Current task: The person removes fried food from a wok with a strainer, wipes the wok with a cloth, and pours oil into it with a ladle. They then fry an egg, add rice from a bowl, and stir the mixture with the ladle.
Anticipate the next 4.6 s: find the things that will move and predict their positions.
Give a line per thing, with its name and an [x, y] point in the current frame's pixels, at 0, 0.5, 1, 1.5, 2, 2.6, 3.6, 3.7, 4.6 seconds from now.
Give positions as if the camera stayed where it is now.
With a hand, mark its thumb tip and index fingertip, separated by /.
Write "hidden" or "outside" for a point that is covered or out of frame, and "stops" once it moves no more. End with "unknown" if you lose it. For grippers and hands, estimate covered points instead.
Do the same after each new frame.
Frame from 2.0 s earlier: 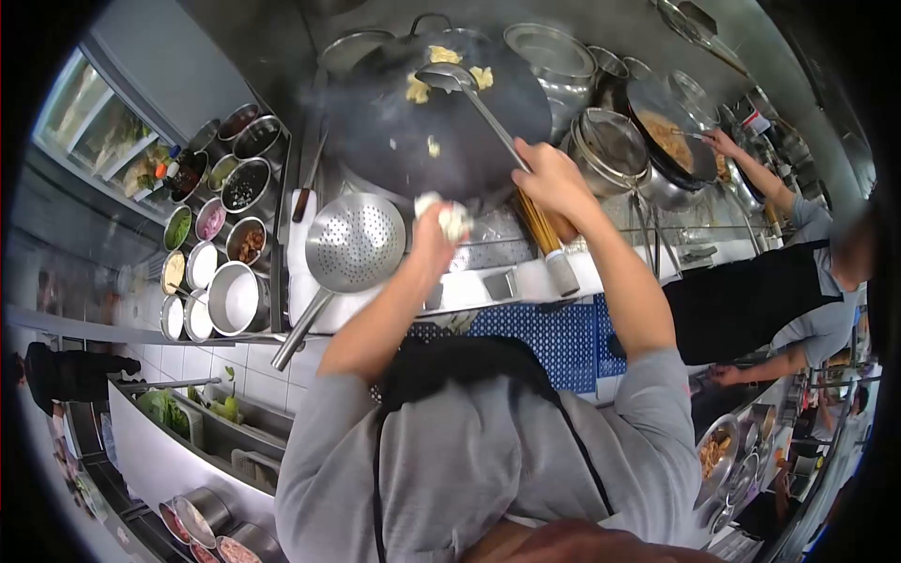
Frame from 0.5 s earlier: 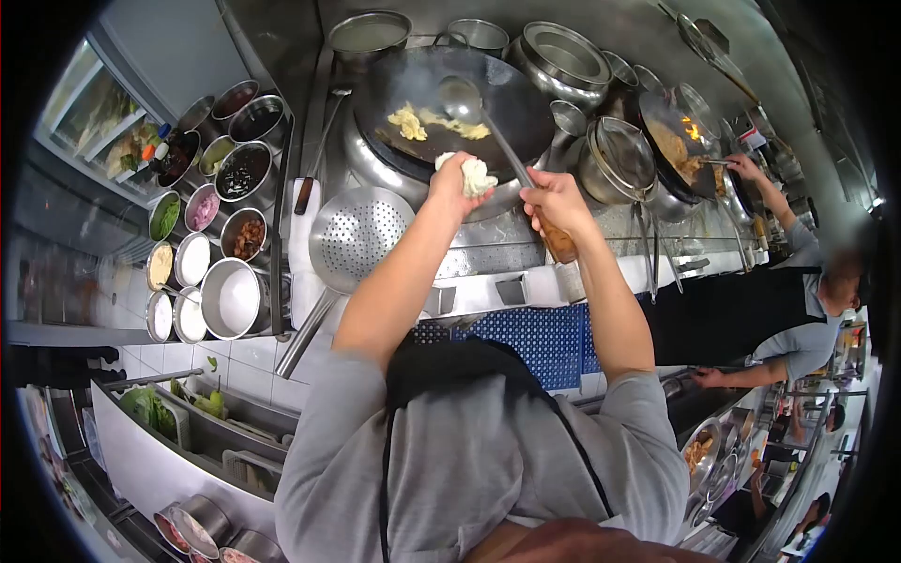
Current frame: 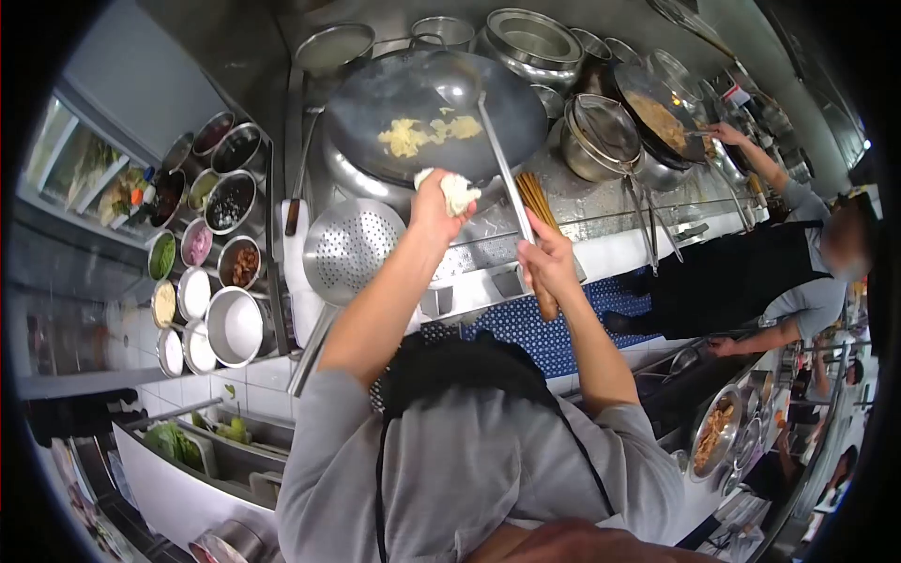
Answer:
large black wok: [435, 118] [445, 129] [467, 170] [487, 222] [481, 229] [472, 223] [462, 224] stops
steel ladle with wooden handle: [504, 172] [603, 248] [633, 320] [577, 287] stops
white cloth: [450, 190] [449, 229] [454, 301] [477, 356] [469, 366] [462, 363] [402, 401] [381, 409] [452, 413]
small steel bowl: hidden [666, 473] [666, 473] [666, 473] [666, 473] [667, 471] [481, 200] [459, 212] [665, 332]
left hand: [446, 171]/[452, 173] [452, 213]/[453, 214] [459, 279]/[468, 277] [476, 341]/[481, 341] [472, 347]/[478, 346] [463, 345]/[479, 345] [404, 388]/[412, 379] [383, 402]/[391, 389] [451, 417]/[470, 383]
right hand: [522, 243]/[525, 211] [601, 315]/[613, 286] [599, 351]/[608, 340] [508, 309]/[511, 290] [525, 353]/[520, 350] [646, 486]/[641, 483] [516, 228]/[518, 224] [496, 242]/[493, 232] [666, 368]/[665, 371]

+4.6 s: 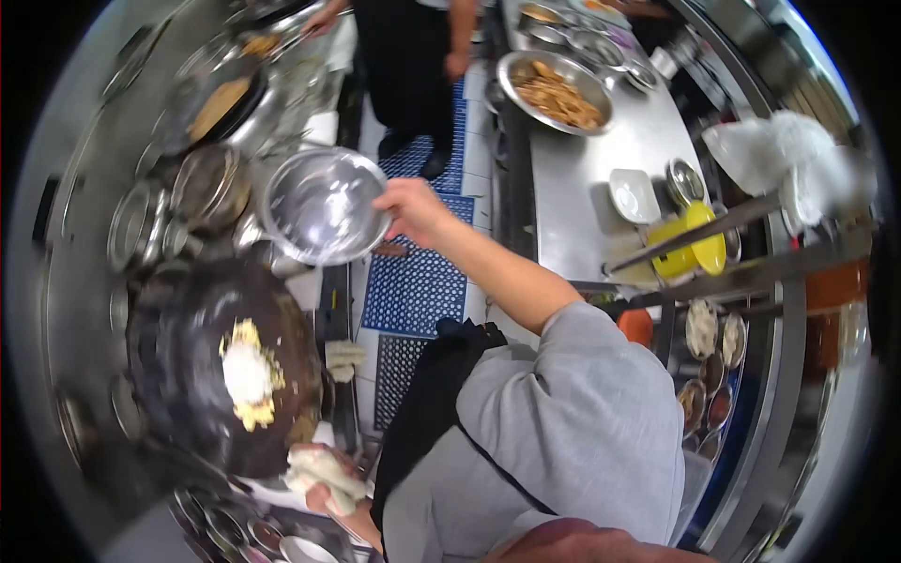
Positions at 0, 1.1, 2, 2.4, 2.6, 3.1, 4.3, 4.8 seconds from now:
large black wok: [225, 366] [225, 366] [176, 381] [163, 371] [166, 369] [165, 364] [169, 366] [174, 380]
steel ladle with wooden handle: [253, 234] [253, 234] [202, 332] [145, 410] [113, 416] [95, 372] [129, 369] [106, 387]
white cloth: [327, 479] [366, 417] [233, 414] [209, 392] [207, 384] [206, 388] [205, 378] [234, 414]
left hand: [319, 487]/[313, 449] [356, 415]/[361, 397] [218, 413]/[221, 410] [196, 394]/[198, 388] [194, 386]/[196, 380] [192, 386]/[197, 381] [191, 380]/[197, 374] [222, 411]/[220, 405]
right hand: [378, 200]/[382, 201] [407, 156]/[401, 173] [285, 331]/[265, 318] [132, 378]/[131, 373] [70, 394]/[75, 387] [56, 363]/[65, 349] [96, 334]/[107, 330] [43, 376]/[46, 369]

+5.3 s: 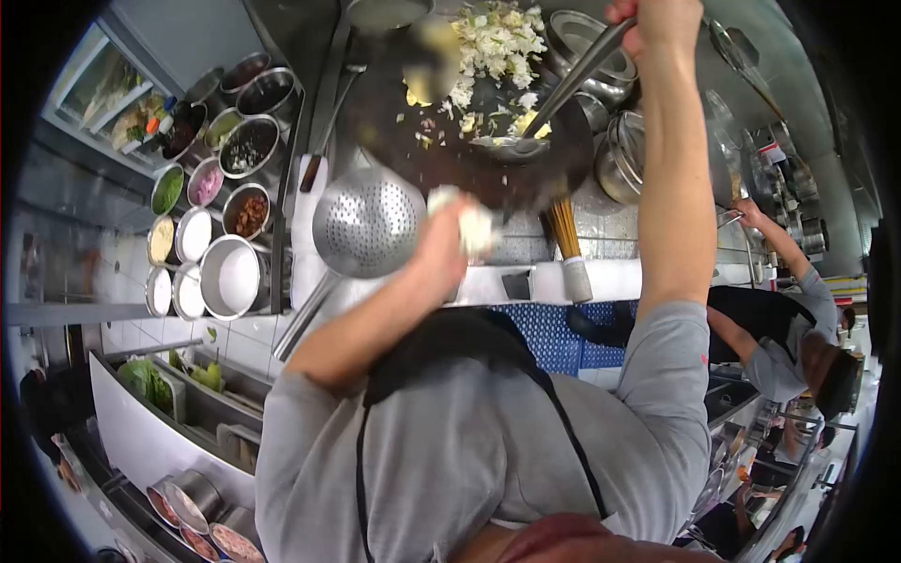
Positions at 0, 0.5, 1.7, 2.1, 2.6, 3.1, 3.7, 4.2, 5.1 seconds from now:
large black wok: [472, 113] [466, 92] [492, 106] [504, 107] [525, 113] [524, 108] [528, 120] [532, 109] [478, 96]
steel ladle with wooden handle: [574, 80] [530, 82] [567, 106] [592, 90] [642, 101] [552, 76] [597, 98] [585, 70] [504, 64]
white cloth: [467, 222] [466, 170] [464, 173] [459, 183] [454, 164] [456, 173] [461, 179] [464, 206] [465, 169]
left hand: [465, 199]/[473, 199] [468, 152]/[473, 156] [468, 153]/[469, 158] [461, 166]/[463, 163] [458, 148]/[461, 149] [460, 146]/[463, 152] [465, 155]/[471, 159] [466, 191]/[469, 188] [467, 150]/[470, 157]
right hand: outside [561, 29]/[575, 50] [646, 1]/[659, 34] outside/[630, 1] [654, 33]/[656, 55] [551, 17]/[555, 29] [618, 10]/[624, 40] outside/[606, 19] [508, 15]/[522, 35]

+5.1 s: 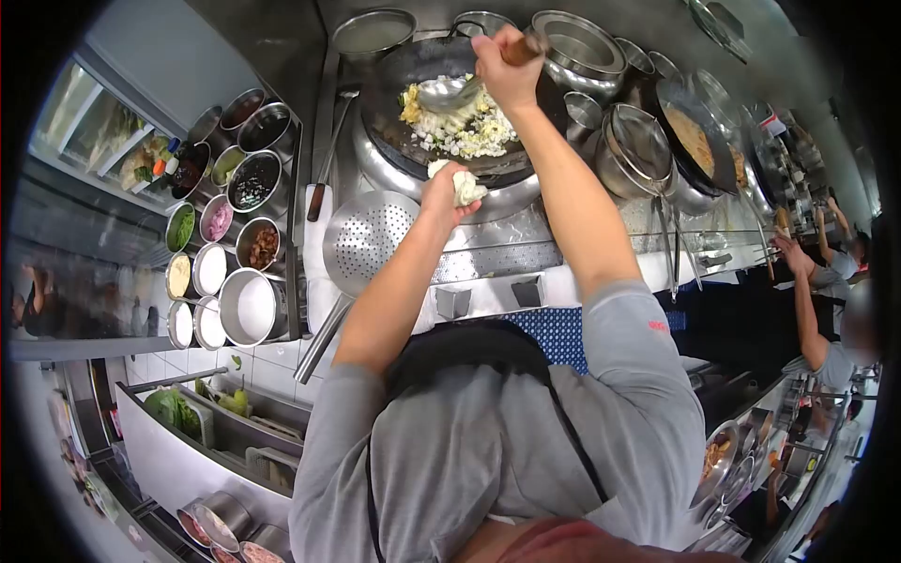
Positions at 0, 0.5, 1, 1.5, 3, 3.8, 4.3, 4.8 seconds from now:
large black wok: [462, 113] [491, 108] [501, 122] [473, 124] [442, 116] [452, 115] [442, 149] [453, 117]
steel ladle with wooden handle: [479, 79] [582, 88] [534, 87] [537, 74] [472, 99] [509, 96] [556, 54] [557, 67]
white cloth: [462, 184] [460, 187] [457, 200] [467, 235] [459, 248] [465, 181] [456, 260] [458, 191]
left hand: [461, 166]/[465, 172] [463, 165]/[466, 168] [455, 180]/[458, 181] [468, 223]/[470, 223] [469, 239]/[476, 238] [463, 166]/[467, 168] [460, 240]/[463, 234] [456, 173]/[458, 175]
right hand: [475, 29]/[491, 47] [578, 8]/[589, 36] [545, 9]/[553, 32] outside [488, 46]/[511, 67] [545, 36]/[560, 52] outside outside

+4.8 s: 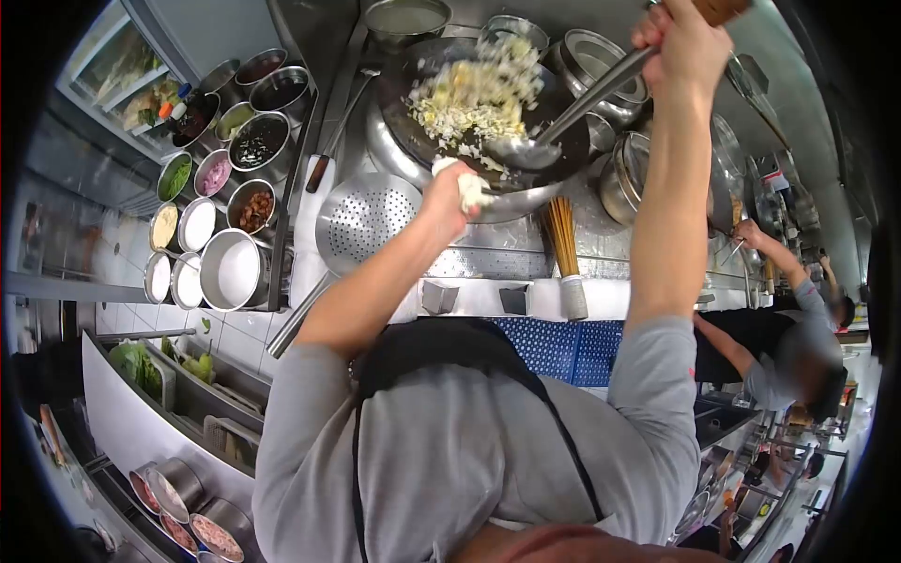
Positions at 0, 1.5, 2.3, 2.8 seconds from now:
steel ladle with wooden handle: [602, 87] [581, 90] [549, 84] [544, 73]
white cloth: [469, 187] [491, 227] [495, 211] [497, 212]
left hand: [470, 169]/[472, 171] [488, 235]/[489, 202] [492, 227]/[494, 197] [497, 229]/[496, 198]
right hand: outside/[676, 10] [620, 19]/[633, 45] [576, 42]/[587, 60] [560, 8]/[577, 33]

